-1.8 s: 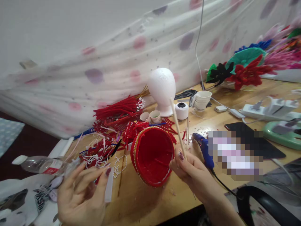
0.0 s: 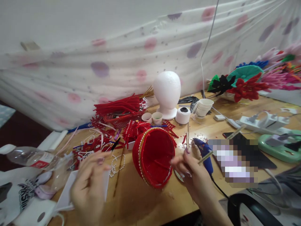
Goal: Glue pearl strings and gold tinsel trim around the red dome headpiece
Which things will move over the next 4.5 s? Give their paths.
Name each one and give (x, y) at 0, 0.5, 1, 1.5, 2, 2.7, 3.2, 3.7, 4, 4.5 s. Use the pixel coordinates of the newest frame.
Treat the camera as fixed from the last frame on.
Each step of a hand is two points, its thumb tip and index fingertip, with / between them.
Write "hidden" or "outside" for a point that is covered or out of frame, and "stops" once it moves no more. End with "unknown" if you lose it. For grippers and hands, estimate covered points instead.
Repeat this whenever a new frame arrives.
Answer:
red dome headpiece with pearl and gold trim: (154, 158) (152, 154) (134, 178) (133, 175) (132, 172) (133, 173) (136, 172) (138, 171) (137, 174) (137, 175)
translucent hot glue stick: (219, 146) (161, 132) (182, 156) (188, 167) (186, 167) (190, 160) (191, 161) (191, 161) (192, 159) (192, 156)
left hand: (114, 160)/(116, 155) (148, 166)/(143, 147) (131, 173)/(134, 165) (137, 179)/(142, 175) (137, 179)/(144, 174) (139, 185)/(148, 176) (136, 184)/(145, 171) (135, 178)/(136, 182) (135, 167)/(139, 167) (130, 172)/(135, 172)
right hand: (182, 150)/(173, 164) (136, 154)/(139, 154) (145, 183)/(139, 185) (147, 186)/(140, 192) (147, 183)/(139, 188) (151, 185)/(143, 184) (151, 182)/(146, 182) (154, 178)/(149, 176) (150, 180)/(146, 179) (150, 177)/(147, 178)

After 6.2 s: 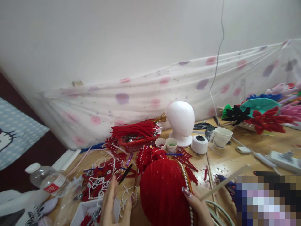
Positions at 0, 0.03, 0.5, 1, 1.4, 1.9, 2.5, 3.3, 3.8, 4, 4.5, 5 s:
red dome headpiece with pearl and gold trim: (164, 191) (164, 193) (169, 204) (176, 218) outside outside outside outside outside outside (166, 214) (168, 219)
translucent hot glue stick: (223, 183) (224, 184) (233, 194) (246, 208) (260, 223) outside outside outside outside outside outside outside

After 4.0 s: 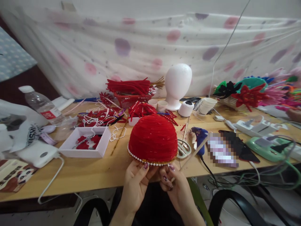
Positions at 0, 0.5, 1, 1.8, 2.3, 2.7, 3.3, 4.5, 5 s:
red dome headpiece with pearl and gold trim: (153, 141) (148, 130) (149, 134) (146, 132) (146, 134) (145, 133) (143, 133) (147, 130) (146, 130)
translucent hot glue stick: (195, 152) (220, 156) (198, 142) (197, 138) (192, 140) (192, 139) (181, 144) (176, 144) (172, 146)
left hand: (149, 163)/(146, 157) (138, 148)/(131, 143) (139, 151)/(132, 145) (152, 147)/(136, 136) (153, 148)/(137, 138) (150, 147)/(133, 137) (151, 149)/(138, 140) (139, 161)/(136, 154) (103, 171)/(104, 160)
right hand: (168, 163)/(167, 173) (171, 157)/(169, 162) (165, 150)/(164, 161) (156, 148)/(155, 157) (155, 148)/(155, 157) (157, 148)/(156, 159) (154, 150)/(151, 155) (156, 146)/(158, 154) (155, 146)/(151, 144)

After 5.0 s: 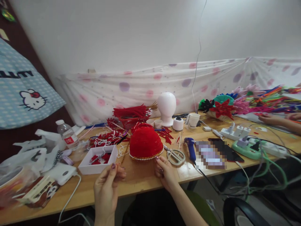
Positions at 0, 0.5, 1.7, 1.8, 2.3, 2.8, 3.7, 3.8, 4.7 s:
translucent hot glue stick: (168, 155) (168, 156) (167, 155) (168, 155) (167, 155) (167, 156) (168, 155) (168, 154) (174, 148)
left hand: (119, 165)/(118, 164) (119, 160)/(119, 160) (151, 162)/(146, 160) (153, 163)/(147, 161) (150, 160)/(151, 161) (153, 162)/(151, 165) (147, 166)/(146, 167) (153, 165)/(150, 164) (151, 161)/(150, 163)
right hand: (155, 157)/(152, 156) (154, 156)/(151, 154) (151, 158)/(149, 156) (151, 158)/(149, 156) (152, 156)/(150, 155) (152, 156)/(150, 154) (154, 156)/(153, 160) (154, 156)/(155, 162) (154, 156)/(153, 161)

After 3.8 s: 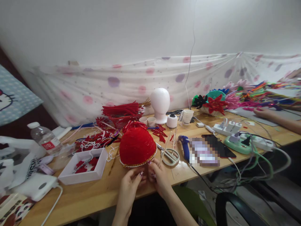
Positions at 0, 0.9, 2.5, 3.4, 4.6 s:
red dome headpiece with pearl and gold trim: (137, 148) (138, 147) (139, 145) (141, 143) (145, 143)
translucent hot glue stick: (162, 155) (168, 149) (171, 150) stops
left hand: (145, 170)/(143, 167) (144, 164)/(144, 165) unknown

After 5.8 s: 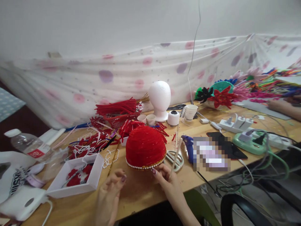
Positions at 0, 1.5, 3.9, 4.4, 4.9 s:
left hand: (124, 178)/(121, 184) (149, 170)/(147, 170) unknown
right hand: (153, 168)/(152, 173) (156, 163)/(158, 173) (156, 165)/(153, 170) (157, 163)/(154, 166) (153, 166)/(153, 168)

